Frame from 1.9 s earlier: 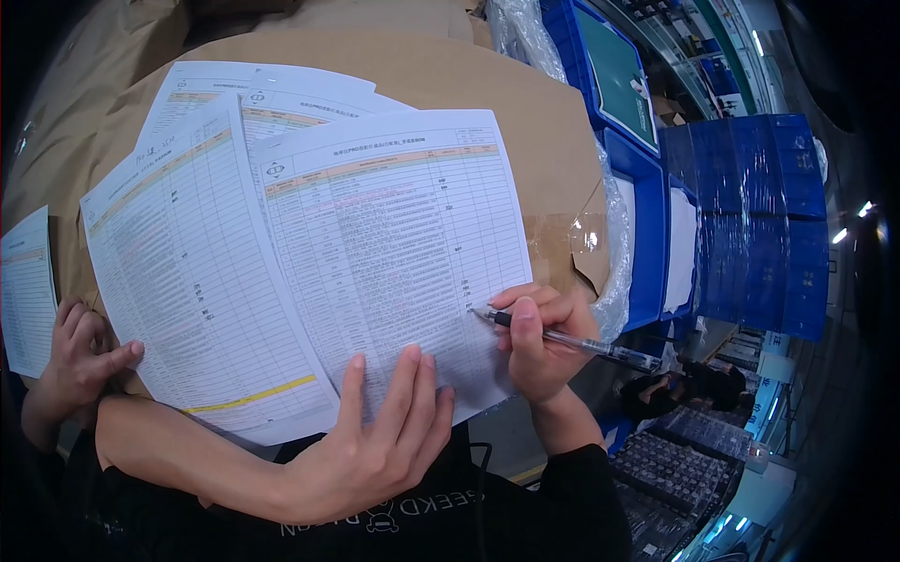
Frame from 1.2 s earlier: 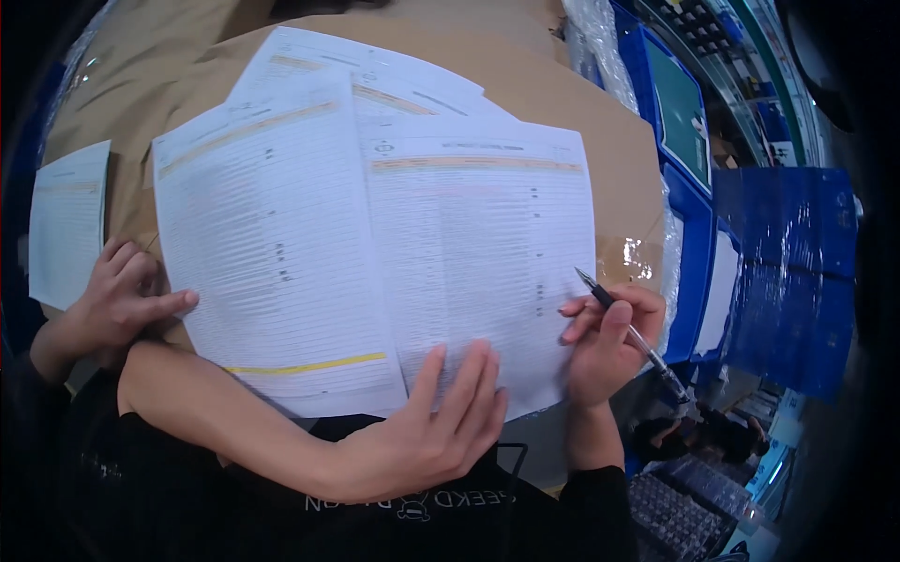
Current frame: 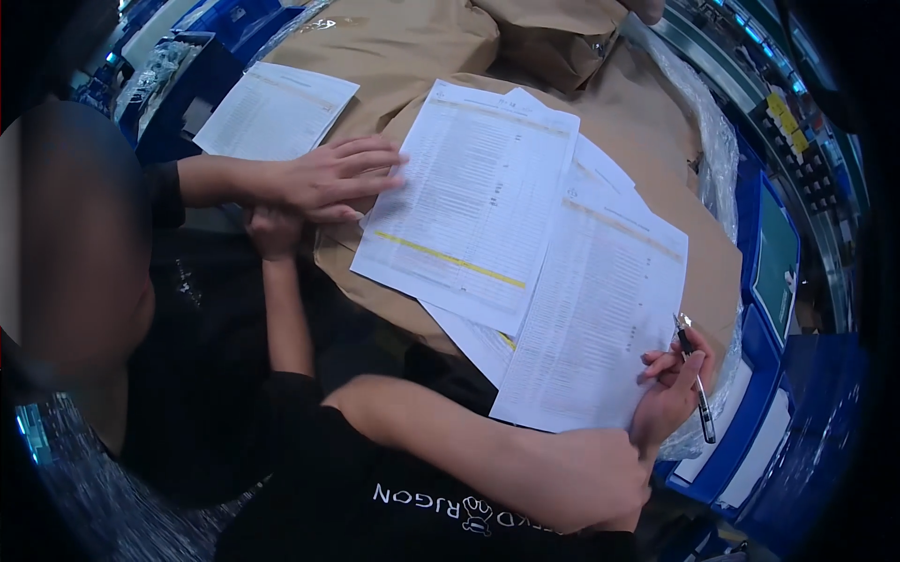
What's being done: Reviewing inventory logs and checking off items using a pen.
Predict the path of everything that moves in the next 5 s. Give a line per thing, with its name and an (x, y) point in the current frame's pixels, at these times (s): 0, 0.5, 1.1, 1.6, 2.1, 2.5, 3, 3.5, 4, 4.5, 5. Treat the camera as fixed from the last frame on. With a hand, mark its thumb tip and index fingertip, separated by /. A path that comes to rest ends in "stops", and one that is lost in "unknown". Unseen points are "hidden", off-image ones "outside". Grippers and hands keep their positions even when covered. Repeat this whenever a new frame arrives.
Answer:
black and clear pen: (696, 379) (692, 378) (695, 381) (697, 406) (700, 403) (699, 404) (700, 410) (699, 408) (698, 418) (675, 421) (676, 419)
stapled inventory log with orange header: (598, 316) (598, 316) (598, 316) (598, 316) (598, 316) (598, 316) (607, 297) (612, 286) stops
left hand: (585, 508)/(602, 493) (541, 426)/(551, 392) (541, 432)/(558, 397) (535, 416)/(545, 409) (522, 406)/(523, 398) (522, 403)/(526, 392) (526, 402)/(531, 385) (531, 391)/(539, 379) (530, 395)/(542, 378) stops
right hand: (702, 353)/(688, 331) (699, 355)/(686, 331) (704, 357)/(693, 330) (699, 382)/(697, 355) (707, 383)/(702, 356) (707, 385)/(701, 356) (709, 392)/(708, 362) (705, 390)/(708, 362) (694, 395)/(705, 373) (663, 397)/(668, 383) (673, 397)/(678, 370)

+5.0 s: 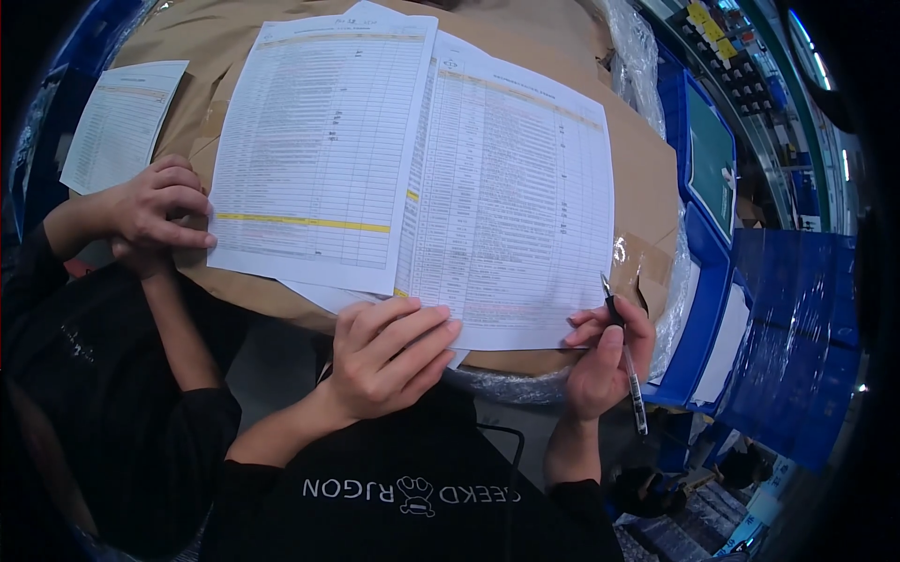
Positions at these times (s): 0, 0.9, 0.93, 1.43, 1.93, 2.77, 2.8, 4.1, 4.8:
black and clear pen: (626, 354) (632, 347) (634, 347) (663, 346) (662, 344) (661, 344) (661, 344) (619, 357) (657, 361)
left hand: (440, 352)/(451, 329) (433, 354)/(419, 323) (433, 354)/(419, 322) (432, 351)/(417, 317) (429, 345)/(434, 330) (431, 354)/(444, 333) (430, 353)/(444, 333) (426, 354)/(437, 337) (428, 352)/(437, 343)
right hand: (617, 329)/(618, 296) (622, 324)/(618, 293) (623, 324)/(618, 293) (661, 322)/(658, 293) (665, 322)/(660, 291) (664, 319)/(657, 288) (664, 320)/(656, 288) (625, 327)/(621, 296) (664, 333)/(657, 299)

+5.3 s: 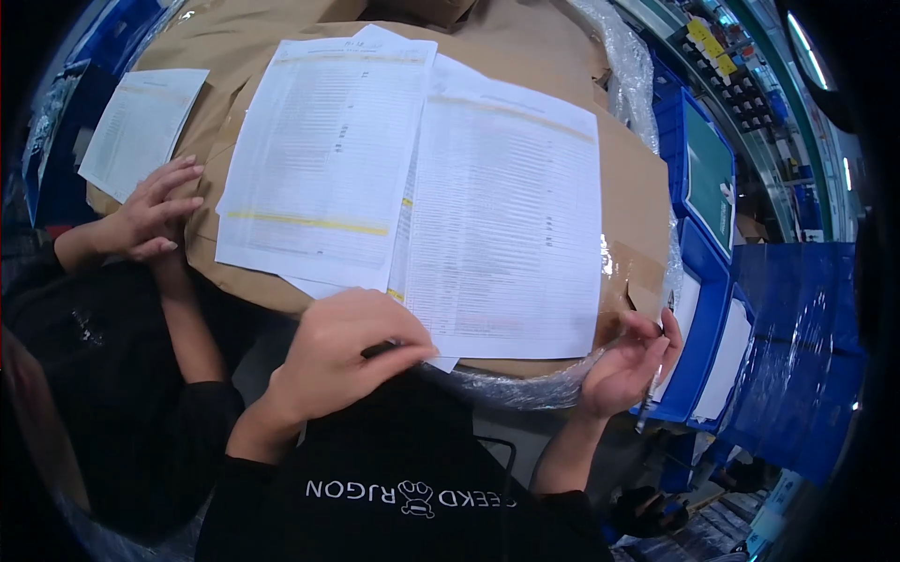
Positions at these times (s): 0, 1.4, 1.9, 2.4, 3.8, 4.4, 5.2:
black and clear pen: (651, 374) (647, 364) (623, 347) (615, 353) (639, 214) (636, 234) (629, 237)
stapled inventory log with orange header: (506, 222) (517, 261) (497, 269) (503, 273) (509, 284) stops
left hand: (424, 362)/(415, 347) (430, 366)/(439, 357) (229, 5)/(239, 2) (270, 29)/(271, 25) (465, 265)/(491, 228) (456, 266)/(494, 235) (454, 278)/(492, 244)
right hand: (668, 344)/(664, 310) (653, 336)/(652, 302) (586, 325)/(622, 286) (577, 350)/(597, 313) (598, 185)/(597, 176) (594, 197)/(604, 214) (585, 199)/(595, 221)

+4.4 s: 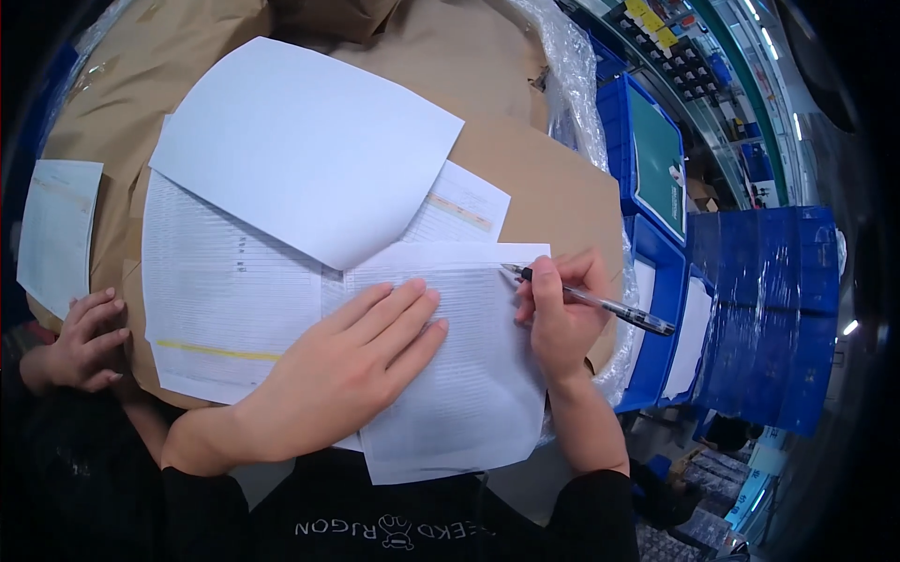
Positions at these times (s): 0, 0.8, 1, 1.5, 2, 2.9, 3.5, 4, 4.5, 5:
black and clear pen: (588, 299) (580, 304) (579, 305) (577, 305) (577, 305) (587, 293) (580, 285) (585, 267) (580, 266) (581, 261)
left hand: (396, 367)/(430, 329) (395, 376)/(429, 337) (393, 377)/(428, 336) (394, 379)/(429, 336) (395, 379)/(431, 335) (395, 378)/(432, 333) (413, 360)/(439, 323) (441, 456)/(455, 423) (331, 420)/(332, 395) (303, 409)/(297, 392)
right hand: (539, 262)/(551, 278) (529, 266)/(541, 287) (528, 268)/(538, 288) (527, 267)/(536, 286) (529, 267)/(538, 286) (546, 253)/(553, 269) (553, 240)/(545, 229) (566, 231)/(547, 213) (563, 229)/(544, 212) (569, 227)/(544, 203)

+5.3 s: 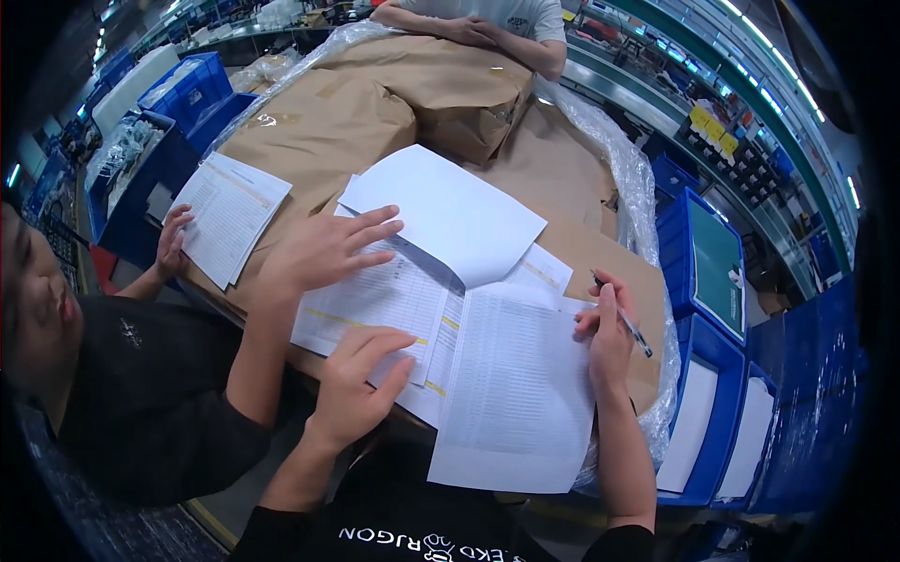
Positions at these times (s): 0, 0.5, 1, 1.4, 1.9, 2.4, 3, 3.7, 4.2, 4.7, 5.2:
black and clear pen: (624, 316) (628, 317) (654, 313) (663, 315) (606, 445) (585, 482) (587, 489) (600, 476) (625, 431) (625, 411) (624, 392)
stapled inventory log with orange header: (517, 382) (517, 376) (517, 400) (514, 373) (517, 380) (517, 387) (521, 387) (524, 372) (545, 369) (581, 361) (537, 370)
left hand: (407, 364)/(408, 344) (450, 341)/(446, 306) (465, 391)/(474, 362) (473, 326)/(473, 313) (481, 267)/(479, 228) (485, 283)/(508, 260) (489, 292)/(511, 275) (497, 311)/(520, 273) (508, 362)/(534, 317) (500, 398)/(517, 385) (385, 389)/(396, 321)
right hand: (611, 286)/(596, 276) (619, 286)/(604, 272) (640, 283)/(622, 280) (643, 283)/(640, 275) (564, 465)/(592, 421) (560, 490)/(569, 466) (568, 479)/(566, 466) (601, 432)/(616, 391) (617, 387)/(616, 356) (656, 413)/(678, 387) (651, 397)/(645, 374)

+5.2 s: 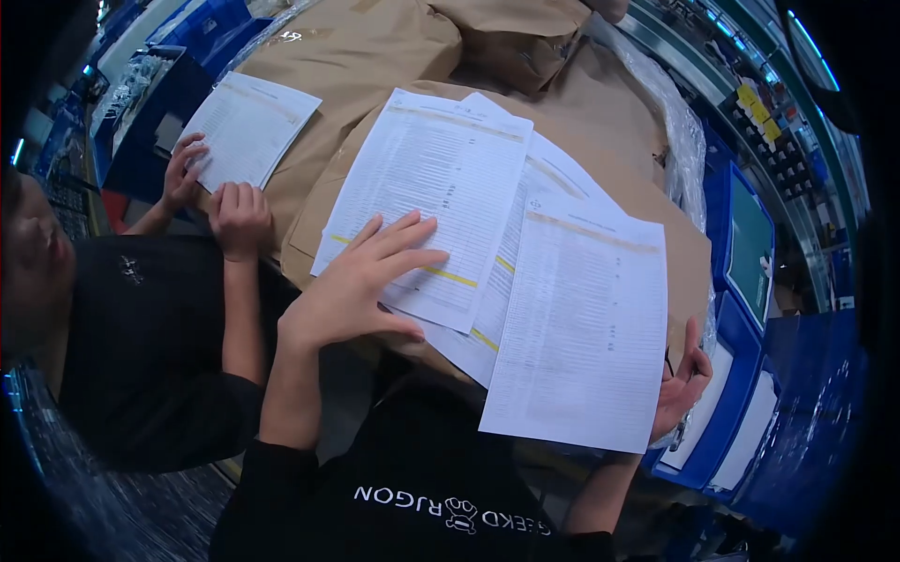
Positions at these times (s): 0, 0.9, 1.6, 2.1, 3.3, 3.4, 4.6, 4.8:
black and clear pen: (669, 365) (669, 365) (667, 361) (670, 352) (680, 401) (680, 402) (697, 373) (711, 350)
stapled inventory log with yellow stripe: (429, 197) (428, 186) (437, 182) (407, 191) (401, 180) stops
left hand: (424, 335)/(443, 258) (418, 288)/(418, 282) (418, 273)/(406, 273) (339, 143)/(339, 146) (295, 120)/(299, 128) (296, 122)/(300, 130) (254, 114)/(258, 120) (258, 133)/(258, 139)
right hand: (695, 376)/(691, 350) (697, 370)/(684, 348) (691, 363)/(680, 347) (689, 360)/(679, 344) (693, 386)/(674, 362) (694, 385)/(674, 362) (713, 384)/(690, 354) (739, 363)/(717, 333)

